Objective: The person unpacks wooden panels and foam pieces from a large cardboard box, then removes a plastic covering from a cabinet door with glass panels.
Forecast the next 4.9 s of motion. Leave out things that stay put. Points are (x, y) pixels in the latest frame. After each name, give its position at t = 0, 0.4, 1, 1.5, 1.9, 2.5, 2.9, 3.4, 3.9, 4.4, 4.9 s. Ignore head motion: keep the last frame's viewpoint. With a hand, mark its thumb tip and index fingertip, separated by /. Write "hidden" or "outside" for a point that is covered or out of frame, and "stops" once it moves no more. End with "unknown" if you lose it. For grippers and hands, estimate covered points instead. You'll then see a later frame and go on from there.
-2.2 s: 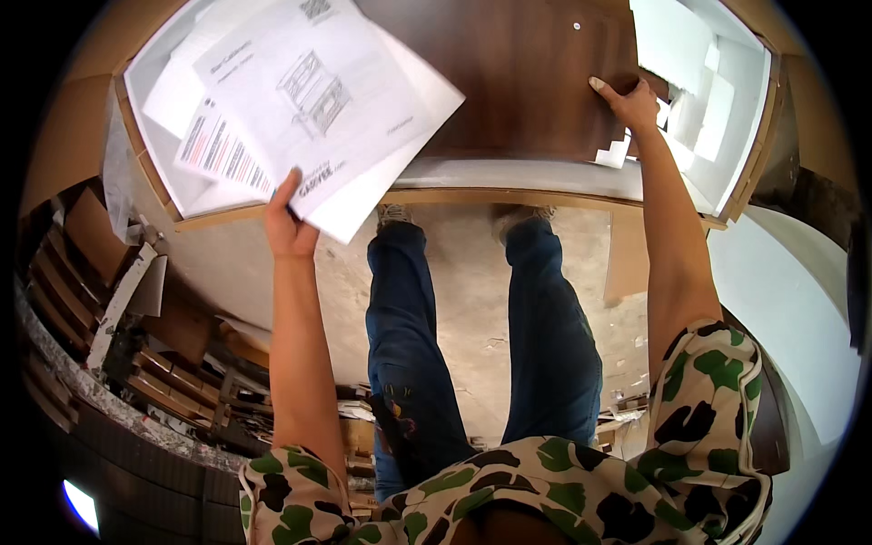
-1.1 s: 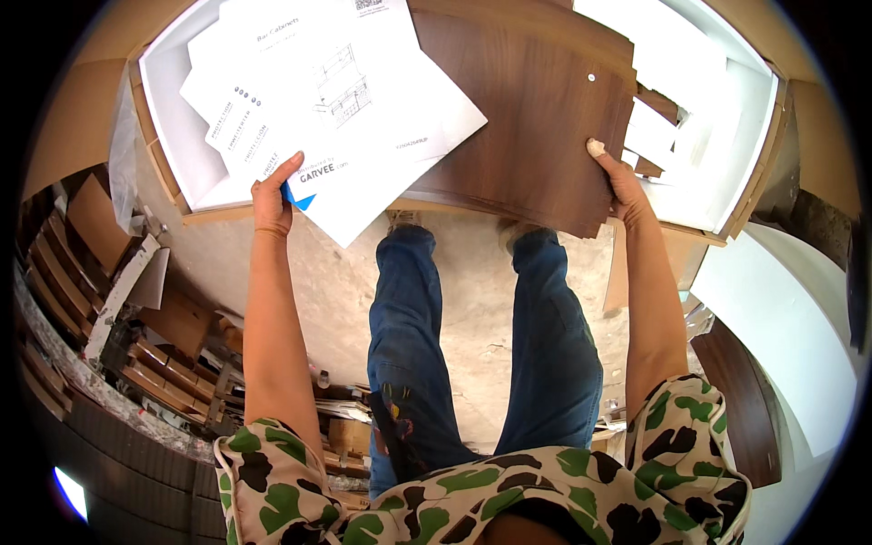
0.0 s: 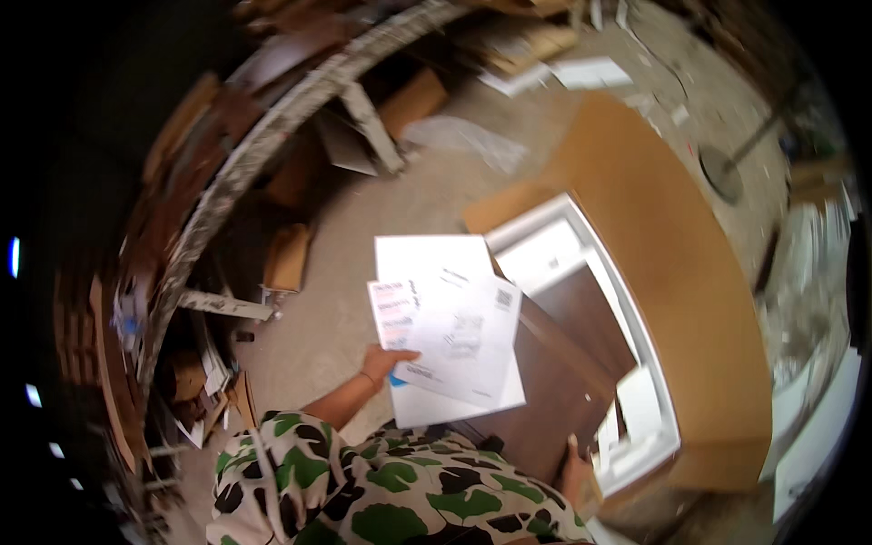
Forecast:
instruction papers with white foam sheet: (447, 331) (419, 342) (311, 216) (335, 78) outside outside outside stops
stack of dark wooden panels: (552, 402) (561, 385) (482, 274) (491, 145) (501, 23) outside outside outside stops
left hand: (415, 354)/(411, 347) (384, 375)/(384, 359) (287, 249)/(296, 240) (308, 109)/(316, 105) (338, 19)/(342, 14) outside outside (394, 24)/(392, 28) (428, 188)/(431, 193) (521, 279)/(517, 278) (529, 299)/(524, 288)
right hand: (573, 438)/(577, 442) (586, 449)/(589, 447) (503, 332)/(520, 350) (512, 162)/(530, 190) (508, 13)/(521, 31) outside outside (444, 211)/(448, 222) (344, 416)/(339, 417) (440, 445)/(431, 451) (581, 410)/(585, 423)

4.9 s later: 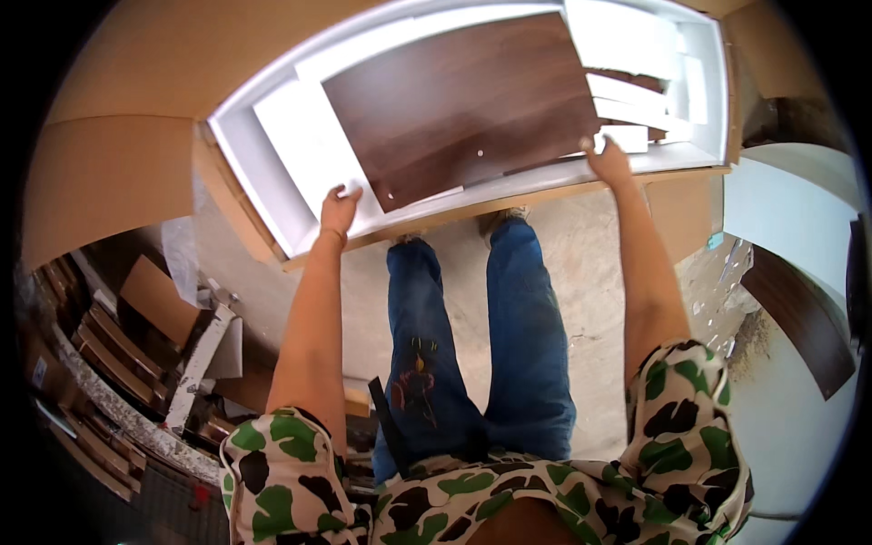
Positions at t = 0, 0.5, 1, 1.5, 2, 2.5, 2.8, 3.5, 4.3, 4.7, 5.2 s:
large wooden panel with round sticker: (463, 109) (451, 119) (448, 155) (348, 401) (230, 490) (94, 487) hidden hidden hidden hidden hidden
left hand: (360, 189)/(343, 186) (362, 164)/(344, 176) (322, 183)/(328, 202) (249, 392)/(260, 400) (198, 475)/(212, 470) (102, 467)/(107, 461) (72, 443)/(75, 437) unknown
right hand: (581, 142)/(603, 137) (561, 115)/(585, 124) (617, 150)/(614, 172) (561, 373)/(556, 375) (443, 457)/(444, 434) unknown

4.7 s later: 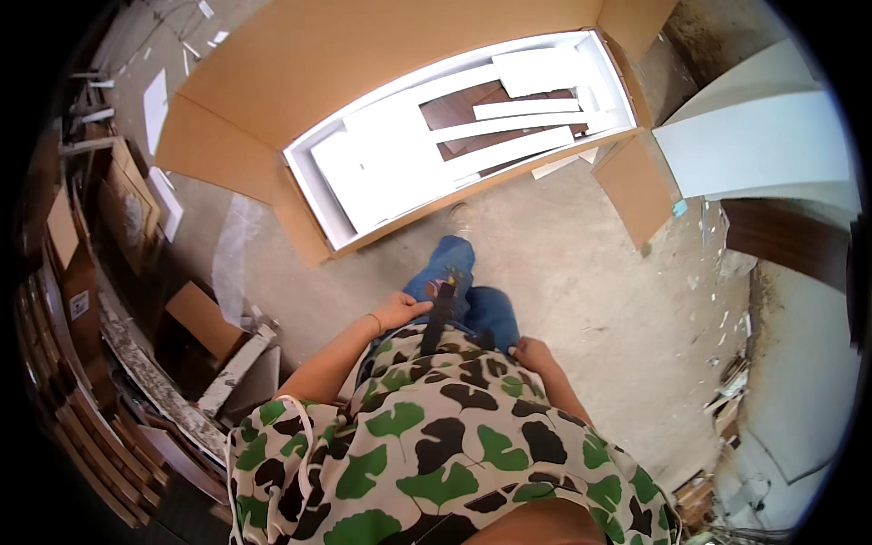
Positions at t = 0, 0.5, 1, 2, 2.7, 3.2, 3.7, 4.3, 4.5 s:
large white foam sheet: (395, 157) (395, 157) (402, 168) (403, 255) (423, 198) (436, 183) (350, 296) (336, 319) (368, 286)
bunch of white foam strips: (507, 125) (507, 125) (500, 136) (472, 177) (529, 165) (509, 212) (433, 305) (389, 358) (365, 325)
left hand: (431, 304)/(413, 321) (379, 213)/(369, 219) (392, 191)/(369, 204) (418, 292)/(424, 293) (457, 219)/(453, 213) (465, 217)/(463, 212) (384, 314)/(382, 314) (356, 342)/(337, 355) (360, 338)/(342, 352)
right hand: (513, 350)/(518, 346) (552, 152)/(552, 130) (529, 133)/(519, 107) (523, 164)/(506, 157) (487, 183)/(478, 183) (494, 212)/(478, 202) (450, 208)/(451, 205) (475, 179)/(476, 175) (484, 158)/(486, 155)

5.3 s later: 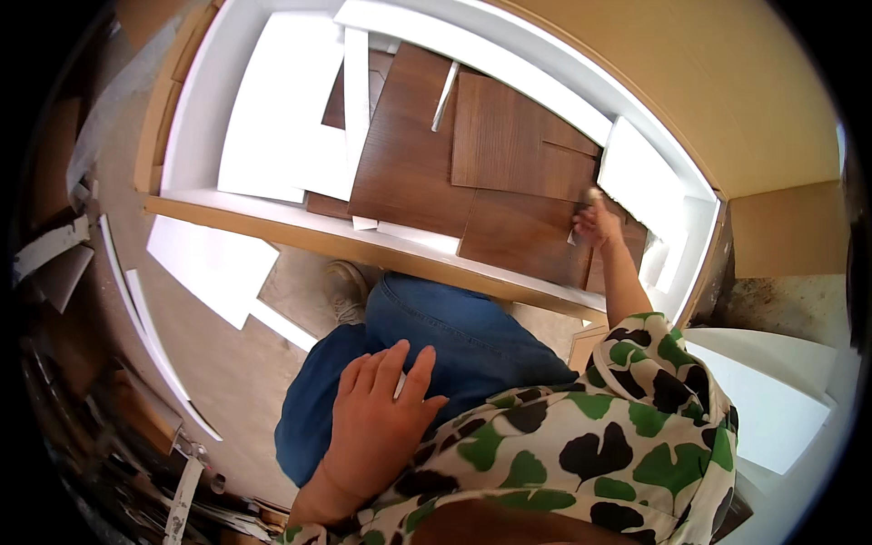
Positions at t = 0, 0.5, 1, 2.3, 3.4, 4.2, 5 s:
small white foam slab: (640, 177) (621, 166) (259, 191) (139, 396) (184, 346) stops
long white foam strip: (484, 57) (484, 57) (543, 82) (94, 169) (235, 303) stops
small slotted wooden panel: (627, 245) (627, 245) (627, 245) (627, 245) (605, 220) (603, 214) (539, 154)
small slotted wooden panel: (525, 139) (525, 139) (525, 139) (525, 139) (525, 139) (531, 127) (520, 82)
left hand: (434, 399)/(428, 352) (475, 347)/(450, 283) (274, 299)/(260, 282) (154, 385)/(153, 385) (451, 210)/(432, 198) (457, 129)/(427, 131) (452, 205)/(445, 194)
right hand: (593, 193)/(588, 208) (603, 200)/(596, 191) (562, 123)/(584, 93) (564, 220)/(575, 202) (611, 260)/(625, 259) (615, 242)/(618, 250) (536, 181)/(521, 180)

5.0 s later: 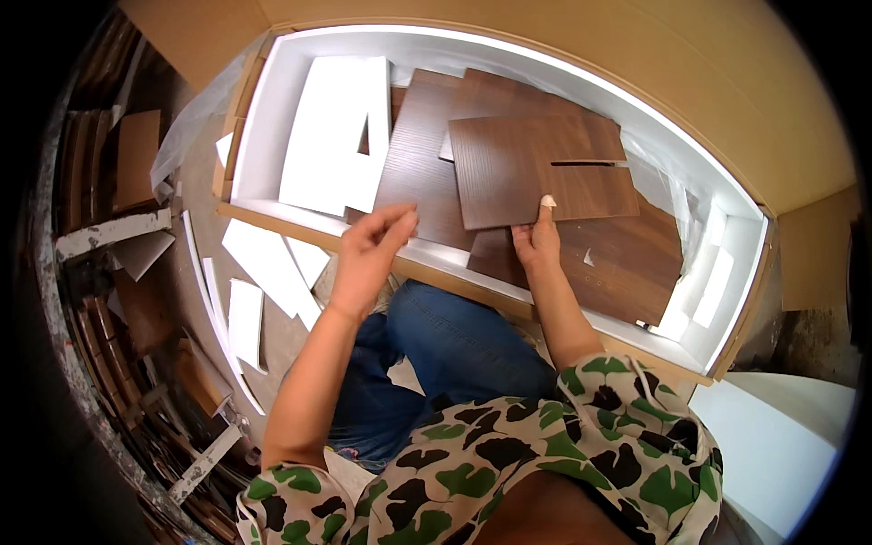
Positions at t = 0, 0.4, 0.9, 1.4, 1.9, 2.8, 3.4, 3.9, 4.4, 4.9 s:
small slotted wooden panel: (538, 169) (467, 164) (507, 151) (272, 309) (237, 314) (238, 320) (239, 326) (212, 338) (210, 349) hidden
small slotted wooden panel: (420, 157) (420, 157) (420, 157) (420, 157) (420, 157) (434, 169) (456, 158) (322, 126) (284, 234) (224, 344)
left hand: (409, 217)/(414, 209) (390, 265)/(394, 250) (333, 257)/(341, 243) (276, 312)/(284, 282) (250, 326)/(243, 316) (271, 315)/(261, 302) (275, 312)/(265, 301) (231, 309)/(234, 291) (237, 318)/(262, 290) (231, 367)/(231, 361)
right hand: (546, 197)/(536, 197) (520, 148)/(510, 154) (553, 166)/(542, 158) (392, 222)/(385, 220) (475, 177)/(491, 182) (425, 143)/(405, 135) (449, 118)/(442, 121) (353, 68)/(351, 57) (317, 167)/(328, 156) (305, 217)/(316, 208)

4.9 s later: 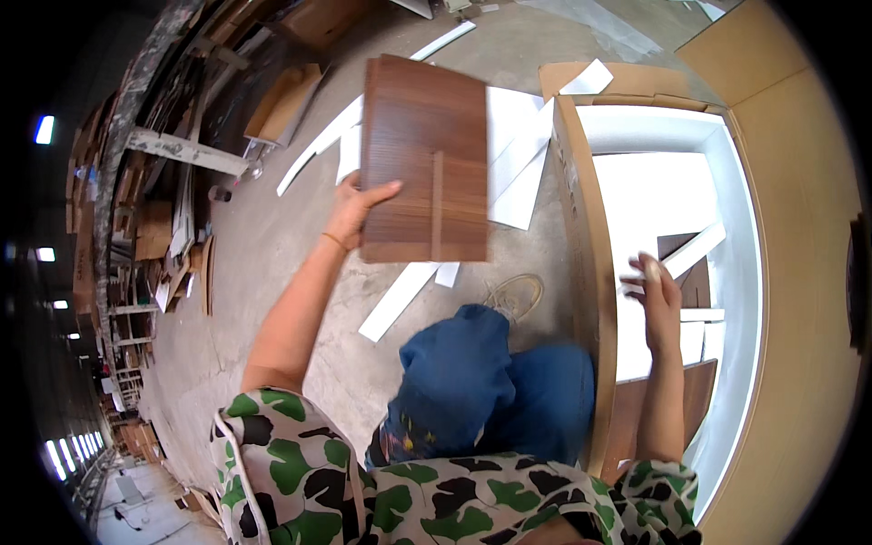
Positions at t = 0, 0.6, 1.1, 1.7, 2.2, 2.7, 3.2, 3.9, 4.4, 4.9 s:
small slotted wooden panel: (426, 161) (460, 126) (452, 144) stops
short white foam strips: (688, 255) (688, 255) (688, 255) (677, 279) (693, 300) (579, 222) (590, 246) (587, 273) stops
wide brown wooden panel: (647, 416) (647, 416) (647, 416) (647, 416) (647, 416) (647, 416) (647, 416) (624, 422) (633, 433) (663, 442)
left hand: (401, 184)/(393, 171) (435, 127)/(430, 124) (400, 150)/(393, 144) (602, 360)/(632, 341) (613, 369)/(622, 334) (581, 237)/(570, 224) (576, 253)/(574, 246) (651, 325)/(647, 319) (607, 376)/(609, 356) (683, 404)/(666, 389)
right hand: (654, 264)/(643, 253) (671, 316)/(667, 317) (664, 392)/(669, 393) (665, 297)/(679, 293) (668, 320)/(687, 299) (633, 313)/(666, 304) (649, 325)/(661, 318) (603, 507)/(592, 519) (599, 509)/(580, 517) (623, 525)/(609, 522)

